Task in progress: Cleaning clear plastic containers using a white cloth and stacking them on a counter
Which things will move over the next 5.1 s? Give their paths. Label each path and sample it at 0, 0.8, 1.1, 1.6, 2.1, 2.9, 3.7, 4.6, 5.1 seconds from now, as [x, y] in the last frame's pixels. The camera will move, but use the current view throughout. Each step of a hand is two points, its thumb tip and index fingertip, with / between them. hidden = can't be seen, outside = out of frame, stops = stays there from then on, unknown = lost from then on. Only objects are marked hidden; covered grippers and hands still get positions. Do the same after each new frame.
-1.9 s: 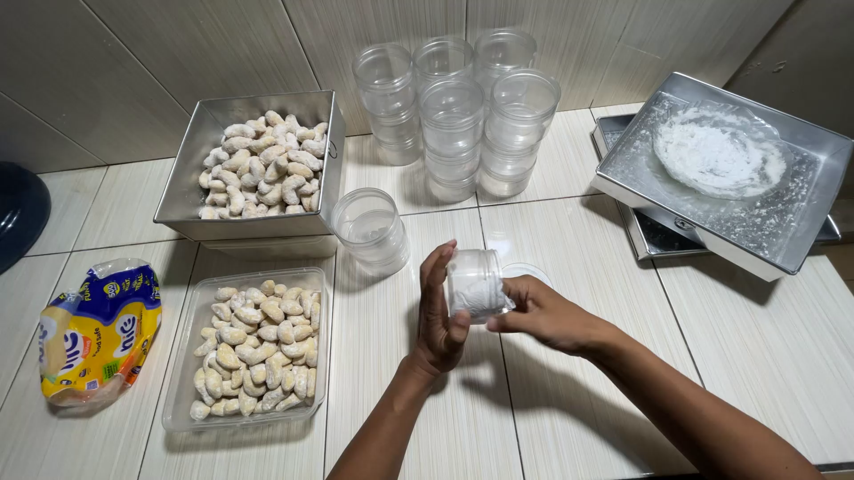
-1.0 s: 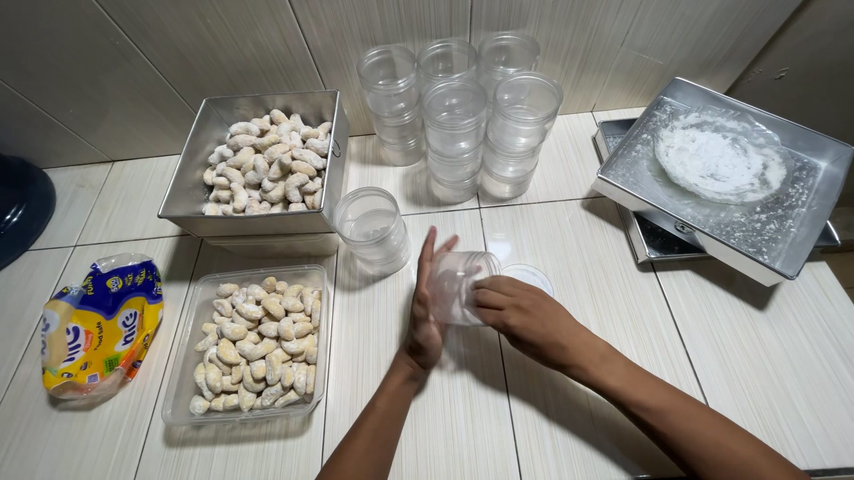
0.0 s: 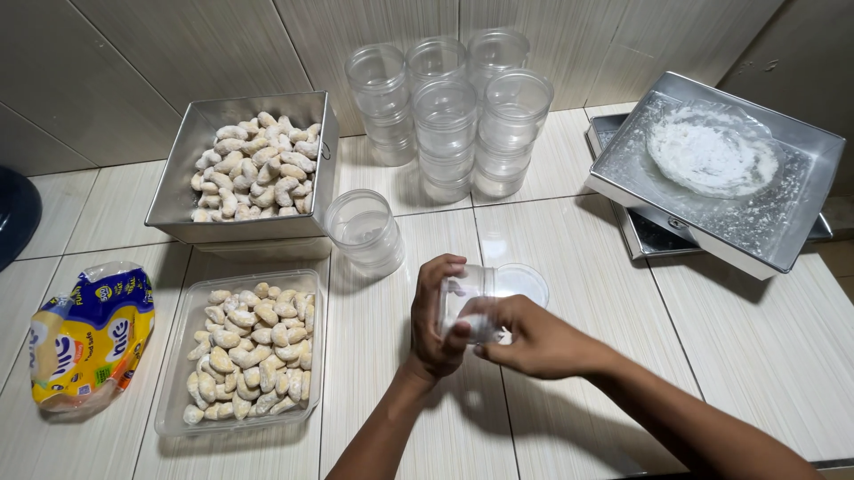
white cloth: [478, 327] [462, 318] [462, 304] [527, 266] [512, 286] [551, 258] [464, 296] [447, 306] [444, 301]
clear plastic jar: [467, 304] [469, 305] [470, 310] [459, 291] [451, 274] [457, 276] [456, 266] stops
clear plastic lid: [520, 287] [520, 287] [520, 287] [520, 287] [520, 287] [549, 252] [451, 305] [425, 299] [439, 308]
left hand: [467, 331]/[459, 265] [437, 307]/[459, 266] [449, 311]/[467, 274] [418, 275]/[446, 252] [429, 276]/[428, 247] [433, 271]/[433, 247] [413, 298]/[455, 257] [393, 274]/[433, 238] [428, 279]/[467, 252]
right hand: [472, 349]/[468, 358] [474, 318]/[459, 330] [472, 308]/[471, 313] [541, 273]/[532, 267] [516, 324]/[510, 296] [553, 279]/[541, 262] [485, 329]/[465, 288] [462, 348]/[442, 310] [456, 356]/[434, 305]

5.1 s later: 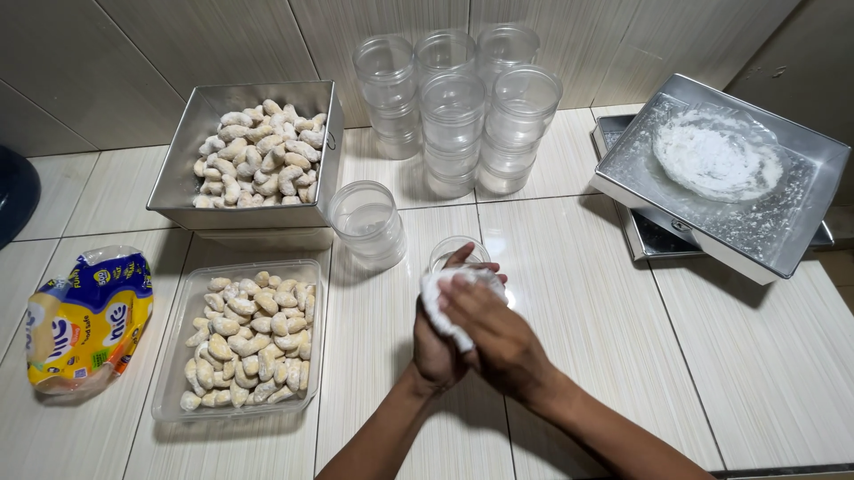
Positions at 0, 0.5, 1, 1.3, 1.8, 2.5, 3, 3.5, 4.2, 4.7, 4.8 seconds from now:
white cloth: [447, 299] [492, 297] [510, 264] [463, 282] [458, 293] [463, 280] [552, 226] [538, 239] [531, 251] [541, 260] [547, 247]
clear plastic jar: [459, 263] [459, 263] [459, 263] [459, 263] [459, 263] [459, 263] [459, 263] [471, 256] [505, 272] [524, 285] [532, 271]
clear plastic lid: [446, 307] [452, 291] [449, 284] [450, 285] [449, 286] [449, 282] [464, 258] [468, 247] [479, 273] [500, 288] [509, 273]
left hand: [430, 275]/[470, 249] [420, 272]/[459, 261] [416, 268]/[427, 235] [407, 271]/[442, 238] [416, 269]/[440, 231] [416, 267]/[439, 226] [503, 286]/[469, 225] [489, 281]/[479, 233] [487, 243]/[486, 238] [506, 265]/[517, 247] [520, 289]/[503, 241]
right hand: [458, 355]/[436, 302] [489, 310]/[478, 287] [507, 257]/[498, 267] [472, 303]/[455, 274] [474, 319]/[449, 295] [479, 308]/[455, 287] [588, 200]/[552, 199] [550, 229]/[543, 230] [530, 302]/[525, 236] [532, 327]/[541, 245] [539, 313]/[517, 242]

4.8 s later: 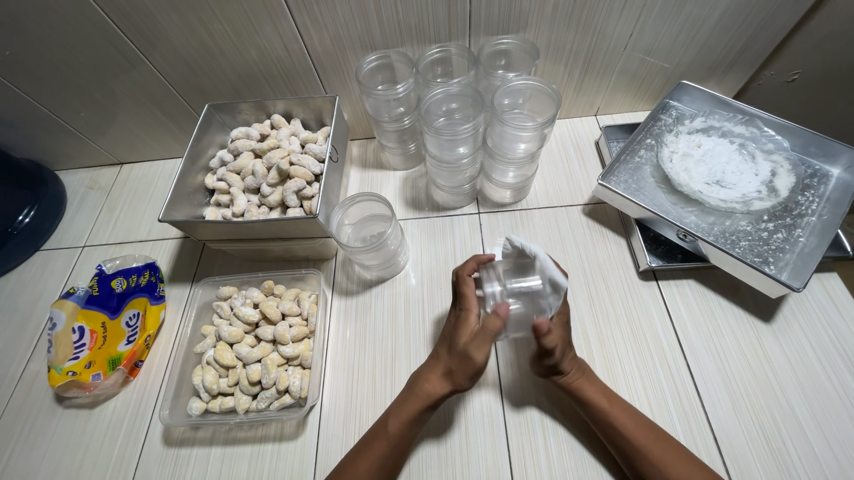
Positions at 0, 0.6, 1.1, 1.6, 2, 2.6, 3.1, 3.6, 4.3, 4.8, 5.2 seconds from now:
white cloth: [538, 265] [523, 259] [517, 270] [496, 293] [495, 292] [496, 291] [506, 282] [515, 279] [505, 264] [514, 270] [510, 272]
clear plastic jar: [518, 292] [511, 290] [500, 306] [357, 226] [354, 208] stops
clear plastic lid: [495, 293] [491, 294] [491, 311] [352, 212] [349, 193] stops
clear plastic jar: [452, 125] [452, 125] [452, 125] [452, 125] [452, 125] [452, 125] [452, 125] [459, 137] [494, 303] [494, 308] [485, 303]
clear plastic lid: [452, 108] [452, 108] [452, 108] [452, 108] [452, 108] [452, 108] [452, 108] [456, 124] [485, 310] [488, 320] [509, 288]
left hand: [506, 310]/[493, 259] [504, 315]/[455, 244] [522, 365]/[495, 267] [385, 236]/[350, 188] [382, 213]/[352, 178] [382, 204]/[353, 168] [486, 139]/[449, 88] [486, 159]/[451, 112] [514, 338]/[498, 296] [513, 350]/[471, 276] [474, 294]/[476, 263]
right hand: [527, 333]/[509, 260] [548, 283]/[503, 277] [537, 277]/[491, 272] [494, 293]/[488, 282] [493, 292]/[486, 280] [494, 290]/[488, 279] [504, 278]/[498, 266] [510, 271]/[508, 254] [528, 280]/[487, 277] [514, 284]/[487, 269] [501, 303]/[500, 257]

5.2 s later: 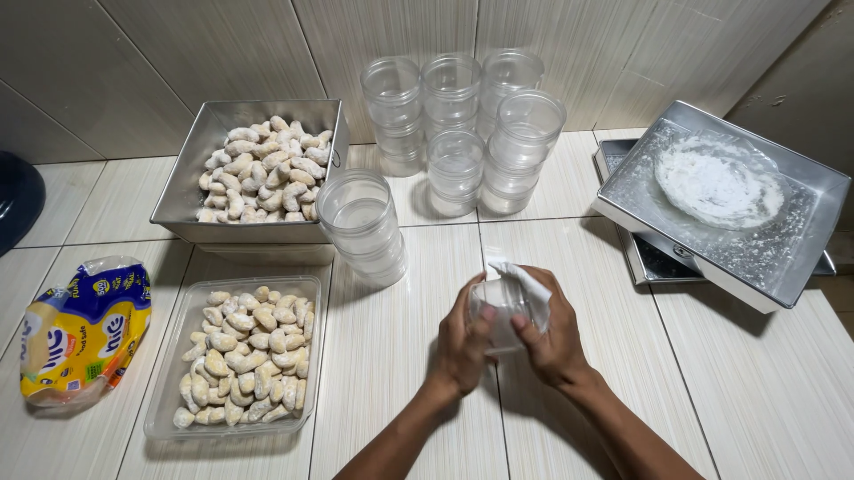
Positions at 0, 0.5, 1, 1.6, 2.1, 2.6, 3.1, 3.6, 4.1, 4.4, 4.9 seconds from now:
white cloth: [526, 284] [521, 283] [510, 280] [473, 294] [470, 300] [467, 305] [479, 326] [483, 334] [500, 303] [471, 293] [458, 311]
clear plastic jar: [499, 315] [458, 295] [459, 303] [461, 290] [463, 295] [470, 302] [472, 302] [469, 310] [471, 300] [471, 307] [471, 308]
left hand: [490, 306]/[487, 274] [414, 278]/[467, 250] [412, 284]/[468, 248] [432, 288]/[462, 252] [424, 279]/[463, 248] [443, 310]/[460, 255] [438, 308]/[464, 263] [456, 310]/[470, 268] [435, 270]/[475, 266] [444, 275]/[475, 265] [444, 277]/[476, 269]
right hand: [518, 316]/[514, 268] [515, 305]/[515, 249] [518, 304]/[497, 278] [483, 302]/[465, 286] [459, 327]/[446, 331] [475, 310]/[480, 331] [473, 352]/[459, 339] [475, 356]/[465, 353] [514, 314]/[494, 296] [477, 305]/[463, 312] [492, 321]/[475, 327]

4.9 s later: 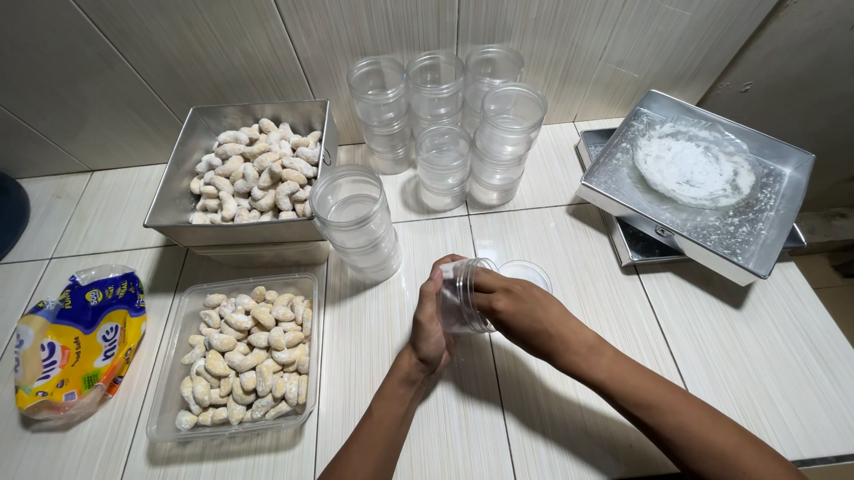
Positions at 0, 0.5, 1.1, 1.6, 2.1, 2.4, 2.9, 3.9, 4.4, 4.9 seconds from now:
white cloth: [451, 299] [472, 296] [503, 303] [524, 284] [544, 268] [547, 261] [511, 276] [473, 318] [467, 299] [472, 302]
clear plastic jar: [463, 296] [468, 300] [470, 300] [464, 297] [453, 292] [454, 273] [455, 268] [465, 259] stops
clear plastic lid: [526, 279] [526, 279] [526, 279] [526, 279] [526, 279] [526, 279] [523, 283] [483, 282] [473, 289] [467, 286]
left hand: [436, 267]/[466, 258] [460, 314]/[462, 265] [449, 293]/[467, 254] [431, 277]/[463, 252] [406, 268]/[455, 247] [435, 287]/[431, 239] [474, 296]/[426, 246] [430, 294]/[456, 241] [440, 291]/[474, 257] [426, 274]/[467, 257]
right hand: [485, 307]/[468, 314] [459, 302]/[465, 311] [499, 292]/[486, 297] [486, 303]/[473, 309] [553, 246]/[544, 248] [558, 250]/[548, 240] [497, 312]/[505, 284] [488, 350]/[470, 305] [491, 331]/[470, 286] [495, 336]/[469, 294]

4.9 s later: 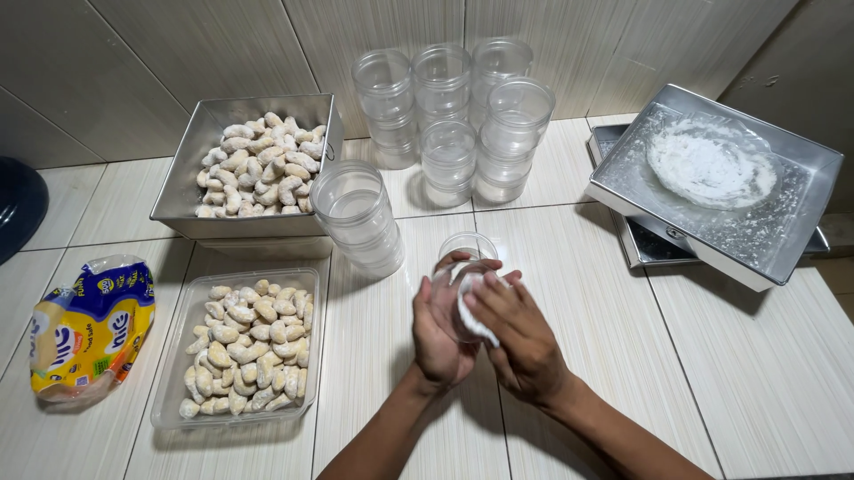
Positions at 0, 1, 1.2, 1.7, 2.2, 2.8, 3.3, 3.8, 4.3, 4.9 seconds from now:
white cloth: [472, 308] [484, 292] [474, 300] [475, 300] [475, 329] [474, 327] [517, 276] [546, 244] [543, 248] [525, 247]
clear plastic jar: [467, 259] [467, 259] [467, 259] [467, 259] [467, 259] [467, 259] [467, 259] [467, 259] [482, 251] [525, 276]
clear plastic lid: [456, 300] [470, 296] [468, 293] [471, 300] [461, 284] [468, 289] [434, 275] [474, 247] [487, 241] [515, 280]
left hand: [425, 278]/[469, 260] [430, 278]/[469, 253] [439, 280]/[465, 247] [438, 282]/[474, 256] [428, 286]/[459, 245] [430, 288]/[464, 248] [407, 282]/[423, 222] [510, 285]/[487, 223] [509, 255]/[483, 218] [531, 310]/[547, 283]
right hand: [494, 345]/[470, 299] [495, 302]/[478, 280] [473, 313]/[456, 292] [485, 317]/[462, 290] [476, 340]/[456, 319] [476, 339]/[463, 315] [521, 251]/[522, 294] [544, 242]/[549, 237] [543, 260]/[531, 232] [551, 249]/[508, 240]

